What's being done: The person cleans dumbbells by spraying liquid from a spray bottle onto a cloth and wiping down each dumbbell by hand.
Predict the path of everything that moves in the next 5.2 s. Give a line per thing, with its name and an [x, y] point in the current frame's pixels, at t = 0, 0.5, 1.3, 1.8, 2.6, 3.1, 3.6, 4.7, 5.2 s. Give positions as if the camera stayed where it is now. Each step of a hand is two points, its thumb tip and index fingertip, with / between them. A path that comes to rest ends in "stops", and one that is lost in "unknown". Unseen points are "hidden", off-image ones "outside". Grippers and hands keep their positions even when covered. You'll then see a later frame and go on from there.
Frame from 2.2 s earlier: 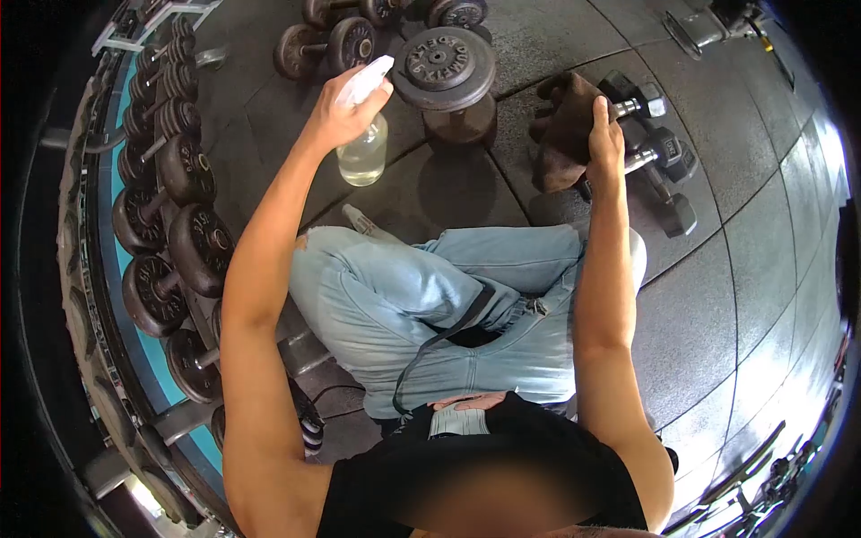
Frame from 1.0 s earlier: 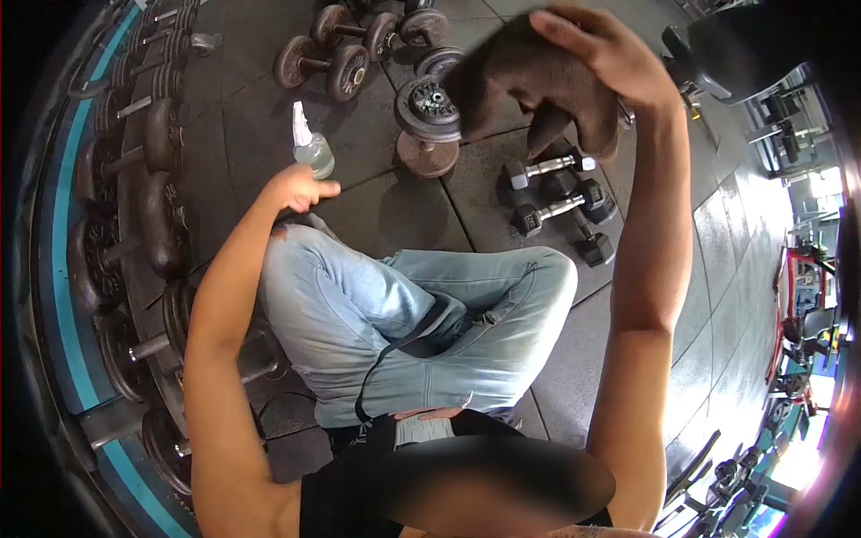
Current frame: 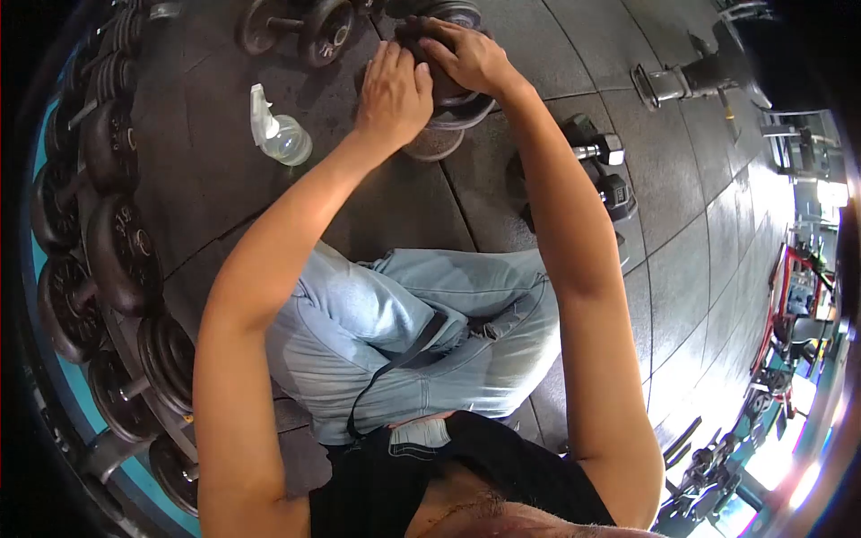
brown cloth: [436, 65] [458, 74] [445, 101] [397, 77] [419, 63] [493, 94] [448, 56] [491, 133] [581, 104]
left hand: [424, 65]/[407, 46] [462, 54]/[464, 46] [453, 164]/[449, 145] [402, 116]/[401, 106] [404, 73]/[394, 38] [493, 72]/[491, 55] [450, 79]/[437, 67] [477, 186]/[482, 155] [331, 78]/[346, 80]
right hand: [425, 43]/[430, 17] [451, 85]/[487, 71] [469, 152]/[477, 122] [424, 104]/[429, 53] [409, 115]/[431, 89] [462, 115]/[499, 101] [472, 73]/[474, 53] [491, 184]/[482, 166] [561, 141]/[560, 113]

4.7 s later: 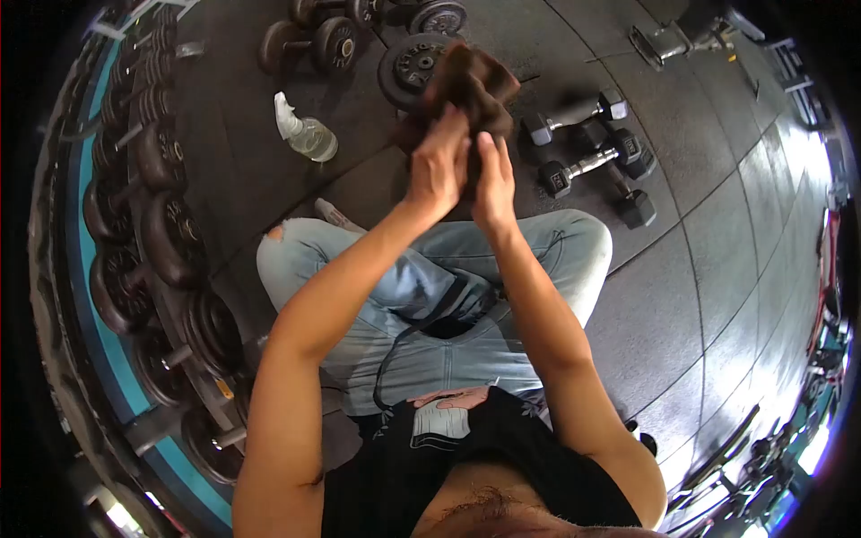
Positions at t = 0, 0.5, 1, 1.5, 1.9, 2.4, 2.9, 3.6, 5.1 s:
brown cloth: [468, 94] [515, 39] [421, 54] [469, 63] [471, 88] [467, 100] [559, 108] [535, 128] [635, 123]
round black plate dumbbell: [413, 78] [413, 78] [413, 78] [413, 78] [424, 76] [436, 76] [441, 84] [463, 126] [518, 86]
left hand: [465, 141]/[464, 115] [330, 77]/[346, 78] [313, 81]/[336, 82] [336, 74]/[345, 71] [414, 90]/[403, 61] [417, 92]/[409, 61] [452, 52]/[426, 33] [454, 118]/[441, 91] [524, 98]/[515, 91]
right hand: [477, 137]/[470, 126] [502, 72]/[507, 55] [403, 47]/[426, 34] [466, 62]/[476, 59] [485, 55]/[469, 49] [448, 110]/[443, 110] [601, 101]/[594, 100] [511, 120]/[507, 124] [659, 141]/[655, 139]

